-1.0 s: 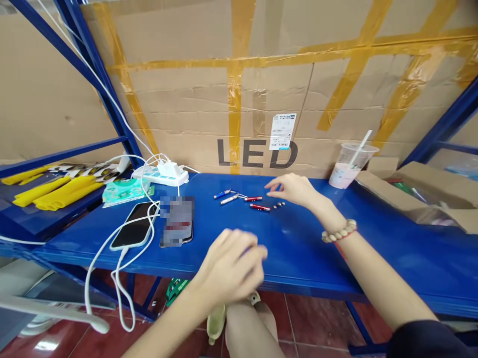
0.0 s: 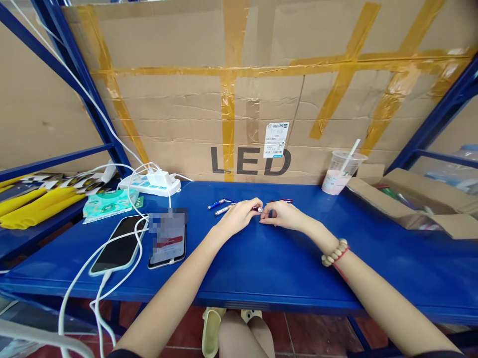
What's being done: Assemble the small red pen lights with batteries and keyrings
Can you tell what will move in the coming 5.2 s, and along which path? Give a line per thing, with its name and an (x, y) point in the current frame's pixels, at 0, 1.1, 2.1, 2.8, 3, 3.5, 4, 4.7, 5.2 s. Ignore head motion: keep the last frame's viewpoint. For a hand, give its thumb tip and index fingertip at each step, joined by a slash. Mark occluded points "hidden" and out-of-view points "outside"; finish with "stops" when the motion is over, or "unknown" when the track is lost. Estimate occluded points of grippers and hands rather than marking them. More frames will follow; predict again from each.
red pen light: (256, 210) (249, 203) (249, 199) (249, 203) (249, 206) (250, 202) (249, 202) (255, 202) (260, 211)
left hand: (258, 210)/(263, 211) (258, 208)/(255, 203) (250, 201)/(252, 198) (252, 206)/(252, 204) (254, 209)/(254, 206) (252, 205)/(255, 202) (255, 205)/(252, 202) (257, 205)/(260, 201) (260, 215)/(262, 215)
right hand: (262, 221)/(263, 220) (273, 208)/(274, 206) (269, 214)/(264, 212) (272, 204)/(265, 199) (271, 205)/(267, 204) (268, 203)/(266, 203) (266, 203)/(265, 203) (265, 204)/(264, 203) (266, 212)/(267, 215)

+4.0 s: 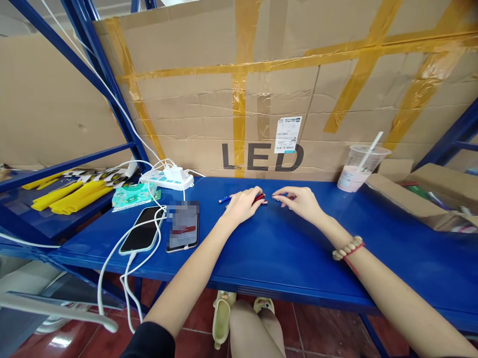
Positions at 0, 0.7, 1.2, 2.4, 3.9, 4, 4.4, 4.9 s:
red pen light: (259, 197) (266, 196) (271, 206) (269, 201) hidden hidden (257, 196) (259, 193)
red end cap with keyring: hidden hidden hidden hidden (272, 195) (273, 201) (266, 203) (273, 190)
left hand: (264, 199)/(262, 196) (266, 199)/(269, 196) (268, 208)/(271, 208) (267, 203)/(274, 203) unknown
right hand: (275, 197)/(274, 197) (274, 197)/(273, 197) (275, 206)/(276, 209) (276, 203)/(275, 200) (275, 199)/(275, 200) (269, 203)/(267, 203) (267, 209)/(263, 208) (275, 195)/(272, 197)

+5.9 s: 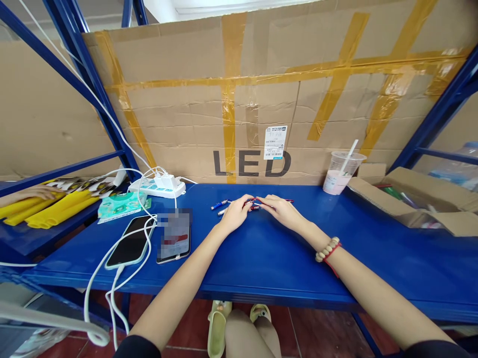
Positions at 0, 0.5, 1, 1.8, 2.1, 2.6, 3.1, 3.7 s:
red pen light: (249, 202) hidden hidden hidden (219, 213) stops
red pen light: (254, 208) (253, 209) (256, 210) (261, 206) (265, 201) (263, 202) (254, 203) (262, 200)
red end cap with keyring: (256, 201) (243, 205) (240, 208) hidden hidden hidden hidden hidden
left hand: (251, 202)/(255, 199) (240, 204)/(244, 203) (236, 210)/(242, 204) (255, 208)/(252, 203) (259, 211)/(254, 207) (260, 207)/(256, 205) (254, 207)/(252, 208) (258, 204)/(256, 196)
right hand: (261, 206)/(254, 200) (261, 214)/(256, 208) (264, 212)/(263, 210) (262, 203)/(259, 199) (262, 204)/(260, 197) (263, 202)/(258, 195) (267, 190)/(262, 184) (263, 199)/(262, 198)

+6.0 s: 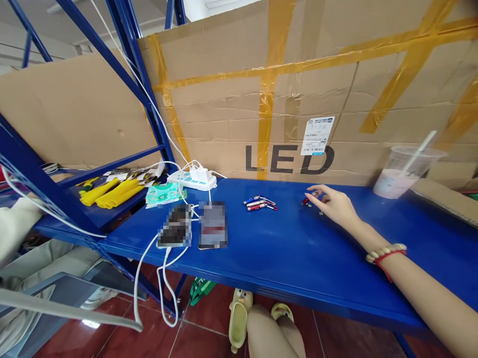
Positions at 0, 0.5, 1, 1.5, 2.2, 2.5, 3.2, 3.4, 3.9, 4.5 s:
red pen light: (305, 202) (309, 201) (314, 201) (318, 196) (293, 201) (296, 206) (296, 212) (297, 212) (301, 214) (302, 215)
right hand: (307, 197)/(309, 192) (310, 196)/(310, 192) (313, 197)/(312, 194) (315, 199)/(313, 196) (316, 205)/(315, 204) (317, 211)/(318, 211) (315, 214)/(318, 212) (321, 213)/(323, 211) (321, 206)/(322, 208) (317, 207)/(317, 208)

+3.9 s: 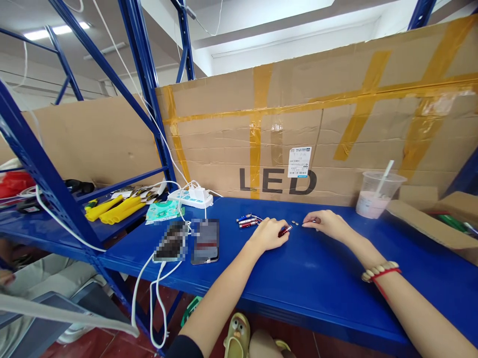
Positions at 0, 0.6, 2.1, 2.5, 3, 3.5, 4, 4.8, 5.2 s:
left hand: (289, 233)/(288, 228) (290, 234)/(289, 229) (291, 235)/(289, 230) (291, 235)/(290, 230) (290, 234)/(289, 230) (289, 233)/(288, 230) (289, 234)/(289, 229) (288, 226)/(289, 218) (288, 227)/(289, 219)
right hand: (303, 223)/(305, 226) (300, 225)/(301, 226) (294, 232)/(297, 232) (295, 230)/(297, 232) (294, 230)/(297, 233) (294, 228)/(297, 233) (294, 228)/(297, 231) (292, 231)/(297, 232) (292, 232)/(296, 232)

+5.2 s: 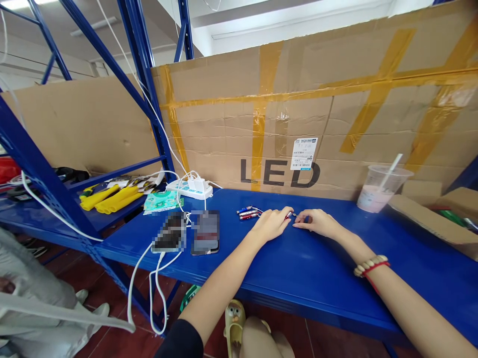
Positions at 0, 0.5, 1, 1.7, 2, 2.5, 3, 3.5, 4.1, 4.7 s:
right hand: (293, 224)/(297, 224) (293, 224)/(296, 225) (296, 222)/(301, 225) (297, 223)/(302, 225) (297, 223)/(303, 225) (296, 225)/(302, 226) (295, 226)/(303, 227) (298, 219)/(300, 222) (293, 213)/(291, 214) (290, 217)/(289, 220)

